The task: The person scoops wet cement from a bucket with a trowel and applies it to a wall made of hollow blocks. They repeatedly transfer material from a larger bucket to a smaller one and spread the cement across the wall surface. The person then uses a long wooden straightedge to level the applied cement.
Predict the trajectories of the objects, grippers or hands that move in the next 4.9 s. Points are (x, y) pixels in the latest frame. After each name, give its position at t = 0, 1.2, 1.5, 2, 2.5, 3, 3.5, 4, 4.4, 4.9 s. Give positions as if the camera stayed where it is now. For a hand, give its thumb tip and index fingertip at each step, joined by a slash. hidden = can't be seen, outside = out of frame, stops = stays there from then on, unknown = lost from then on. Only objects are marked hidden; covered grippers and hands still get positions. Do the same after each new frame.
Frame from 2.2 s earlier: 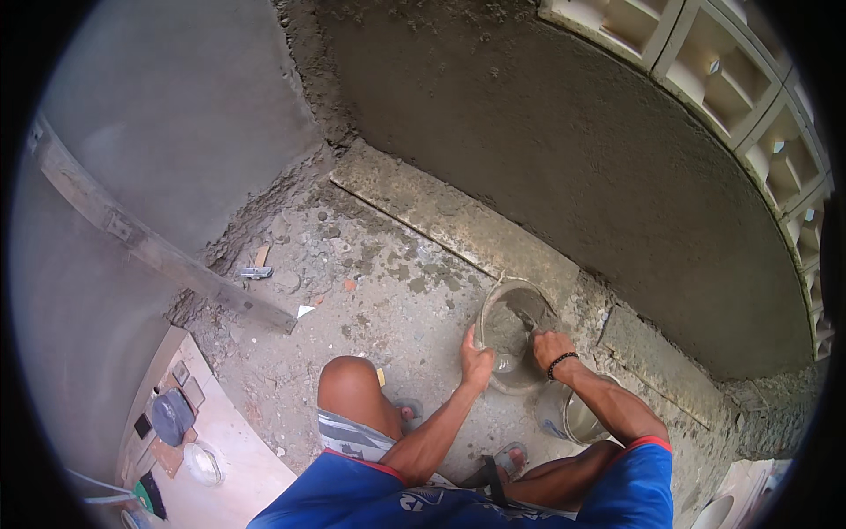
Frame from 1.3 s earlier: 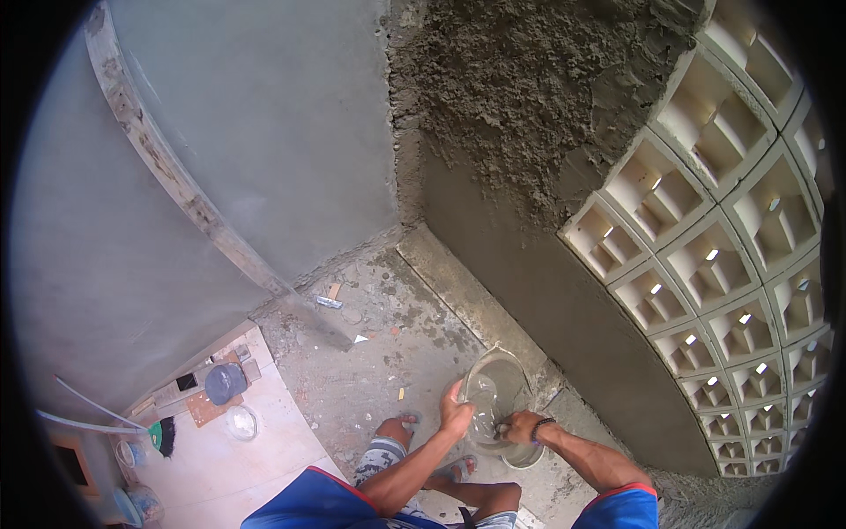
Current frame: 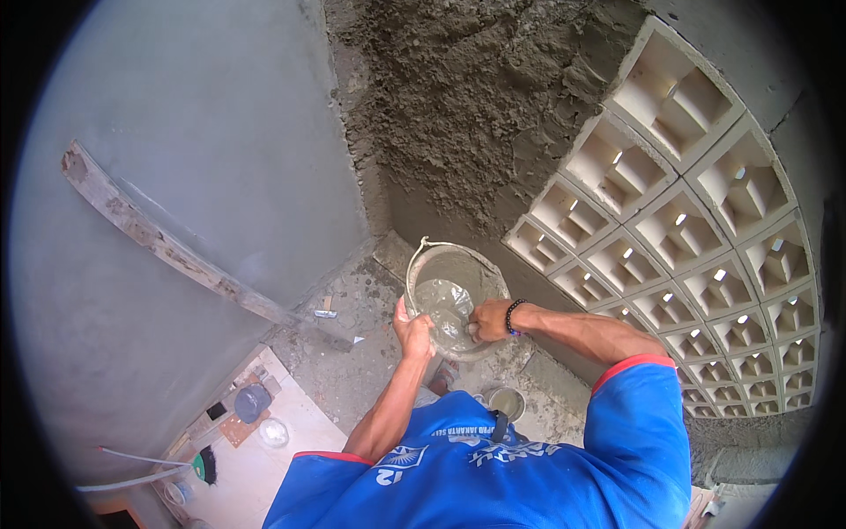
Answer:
cement-coated plastic bucket with wire handle: (456, 300) (439, 307) (445, 298) (445, 277) (431, 262) (381, 290) (376, 309) (416, 275) (415, 272) (374, 240)
pointed steel trowel with wooden handle: (461, 325) (454, 322) (480, 258) (450, 301) (452, 279) (403, 204) outside (451, 232) (432, 300) (408, 264)
left hand: (429, 321)/(414, 290) (407, 322)/(392, 286) (408, 314)/(396, 269) (413, 297)/(396, 252) (394, 291)/(368, 248) (347, 323)/(321, 284) (350, 341)/(324, 306) (386, 298)/(367, 250) (383, 287)/(365, 238) (339, 291)/(315, 246)
right hand: (479, 331)/(481, 325) (479, 331)/(480, 325) (509, 270)/(512, 265) (482, 316)/(485, 303) (495, 292)/(503, 279) (528, 222)/(519, 164) (608, 15)/(612, 15) (492, 248)/(490, 241) (460, 309)/(449, 291) (470, 271)/(462, 248)

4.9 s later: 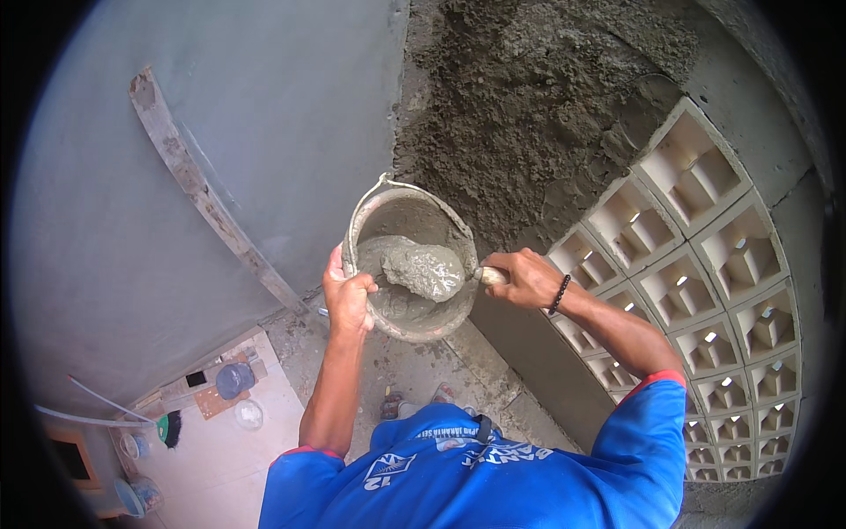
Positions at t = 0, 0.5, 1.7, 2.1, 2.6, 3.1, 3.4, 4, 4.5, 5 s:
cement-coated plastic bucket with wire handle: (412, 245) (380, 274) (438, 263) (419, 252) (385, 251) (377, 275) (400, 278) (445, 277) (435, 262) (426, 270)
pointed steel trowel with wooden handle: (438, 272) (436, 87) (454, 299) (433, 264) (422, 156) outside (512, 133) (468, 291) (445, 281) (502, 202)
left hand: (371, 283)/(357, 238) (346, 297)/(330, 257) (414, 267)/(410, 220) (382, 269)/(373, 227) (343, 273)/(326, 230) (343, 299)/(324, 259) (367, 295)/(352, 254) (422, 281)/(422, 230) (392, 282)/(387, 231) (378, 286)/(363, 235)
right hand: (492, 290)/(487, 269) (533, 113)/(521, 102) (475, 309)/(466, 291) (481, 286)/(476, 272) (509, 186)/(511, 148) (630, 10)/(634, 15) (574, 147)/(570, 146) (501, 295)/(490, 283) (493, 307)/(485, 287) (595, 248)/(595, 198)

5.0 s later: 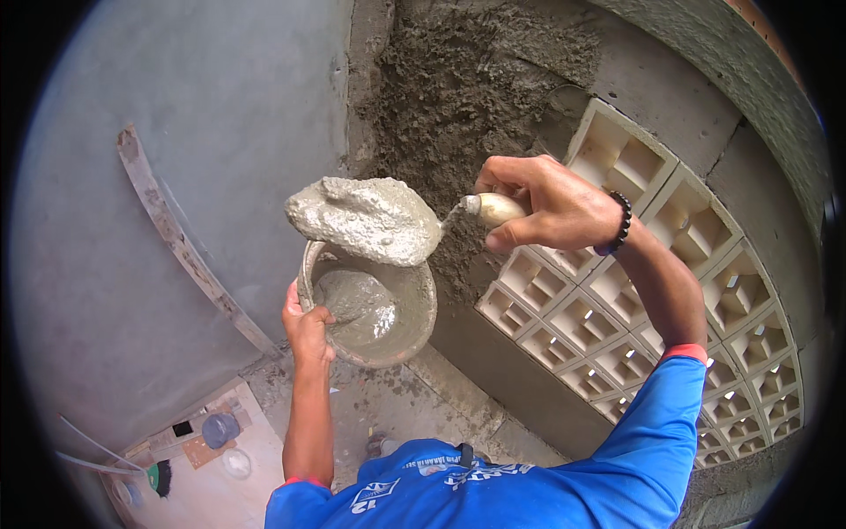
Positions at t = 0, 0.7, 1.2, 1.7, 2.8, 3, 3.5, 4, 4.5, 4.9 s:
cement-coated plastic bucket with wire handle: (369, 299) (430, 350) (445, 343) (447, 345) (365, 278) (344, 277) (341, 260) (346, 259) (335, 266) (338, 274)
pointed steel trowel with wooden handle: (400, 222) (539, 145) (453, 307) (469, 304) (387, 289) (369, 236) (432, 17) (399, 183) (356, 260) (368, 261)
left hand: (327, 315)/(312, 272) (398, 368)/(378, 329) (407, 360)/(395, 312) (413, 355)/(406, 306) (329, 304)/(312, 264) (306, 293)/(287, 255) (308, 289)/(287, 258) (315, 282)/(301, 248) (305, 292)/(292, 253) (308, 293)/(299, 255)
right hand: (488, 247)/(487, 205) (591, 159)/(586, 153) (502, 338)/(489, 323) (506, 322)/(499, 306) (441, 300)/(434, 277) (436, 246)/(431, 216) (460, 16)/(469, 24) (440, 188)/(445, 186) (377, 300)/(380, 286) (404, 275)/(399, 264)

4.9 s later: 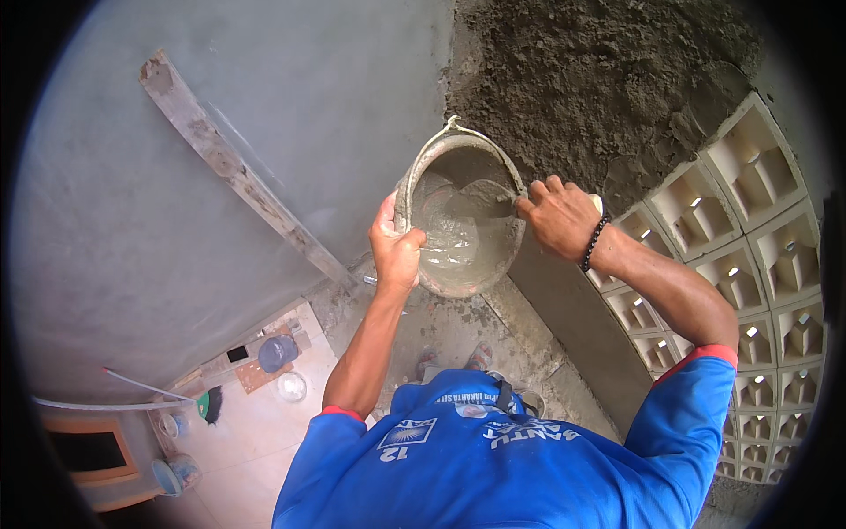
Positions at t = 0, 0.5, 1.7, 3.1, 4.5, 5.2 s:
cement-coated plastic bucket with wire handle: (460, 216) (487, 204) (429, 173) (484, 207) (495, 208) (472, 158)
pointed steel trowel with wooden handle: (494, 201) (501, 238) outside (489, 194) (509, 242) (503, 175)
left hand: (421, 236)/(410, 188) (453, 223)/(447, 170) (390, 206)/(365, 167) (447, 234)/(434, 187) (466, 219)/(470, 165) (421, 189)/(402, 142)
right hand: (536, 225)/(531, 210) (524, 247)/(519, 234) (590, 34)/outside (512, 243)/(507, 226) (530, 258)/(520, 235) (565, 210)/(562, 174)

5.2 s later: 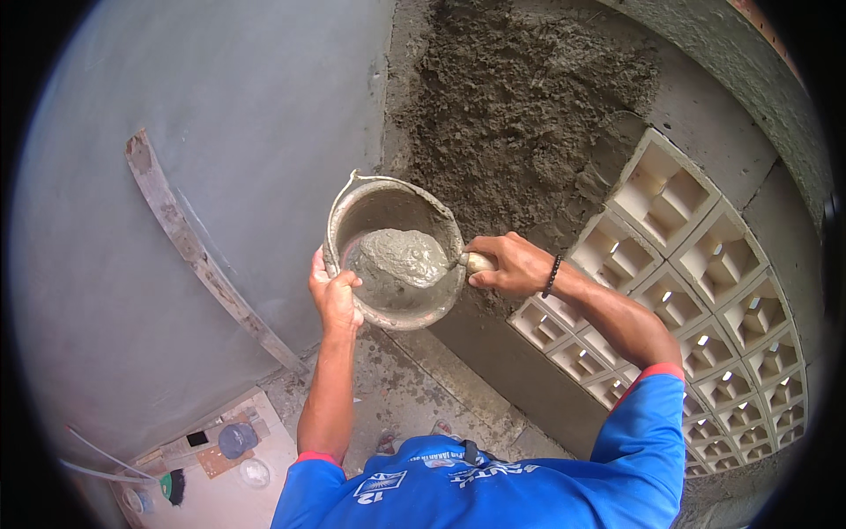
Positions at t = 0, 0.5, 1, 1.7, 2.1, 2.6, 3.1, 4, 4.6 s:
cement-coated plastic bucket with wire handle: (395, 249) (367, 290) (394, 349) (450, 361) (445, 364) (463, 366) (470, 366) (490, 371) (470, 323)
pointed steel trowel with wooden handle: (420, 261) (438, 50) (558, 141) (439, 343) (449, 318) (448, 350) (473, 350) (495, 369) (467, 343)
left hand: (354, 278)/(336, 238) (335, 324)/(308, 287) (364, 378)/(339, 344) (416, 397)/(396, 355) (407, 397)/(388, 351) (424, 397)/(406, 353) (449, 393)/(433, 357) (464, 401)/(460, 354) (433, 363)/(404, 320)
right hand: (476, 282)/(472, 252) (542, 83)/(513, 80) (599, 186)/(595, 172) (455, 391)/(450, 362) (498, 348)/(478, 332) (495, 390)/(484, 376) (504, 377)/(502, 358) (522, 374)/(508, 354) (518, 357)/(508, 330)

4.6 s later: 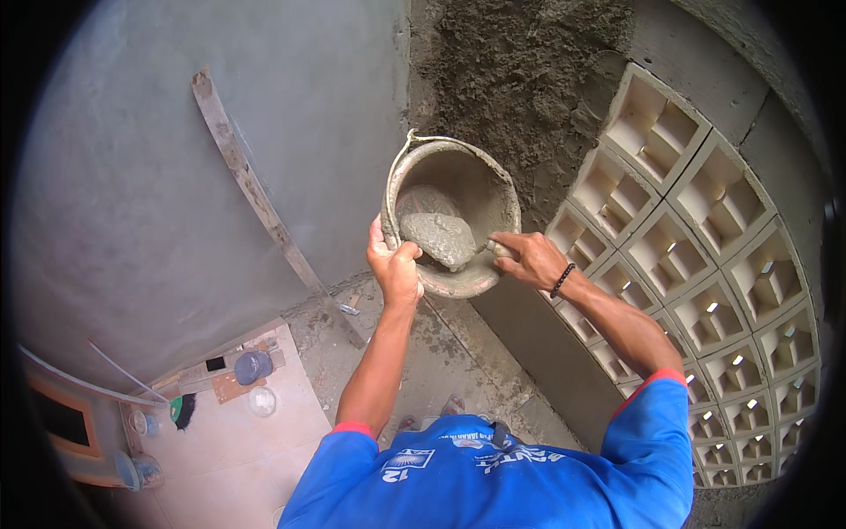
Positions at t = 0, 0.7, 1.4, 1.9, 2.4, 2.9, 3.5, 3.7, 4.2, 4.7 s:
cement-coated plastic bucket with wire handle: (451, 216) (401, 236) (434, 246) (424, 258) (407, 277) (404, 271) (402, 258) (393, 250) (391, 255) (393, 243)
pointed steel trowel with wooden handle: (452, 242) (478, 39) (476, 222) (438, 245) (408, 246) (414, 237) (413, 276) (424, 210) (427, 262) (388, 276)
left hand: (413, 247)/(393, 206) (374, 271)/(347, 242) (405, 274)/(385, 241) (387, 294)/(372, 254) (365, 294)/(358, 249) (368, 293)/(359, 249) (372, 287)/(359, 247) (373, 286)/(358, 242) (369, 291)/(364, 240) (366, 271)/(349, 234)
right hand: (500, 262)/(493, 237) (548, 47)/(549, 56) (521, 238)/(524, 233) (465, 293)/(456, 265) (470, 274)/(439, 260) (463, 268)/(446, 254) (453, 291)/(448, 274) (437, 244)/(441, 228) (463, 273)/(450, 255) (430, 299)/(423, 272)

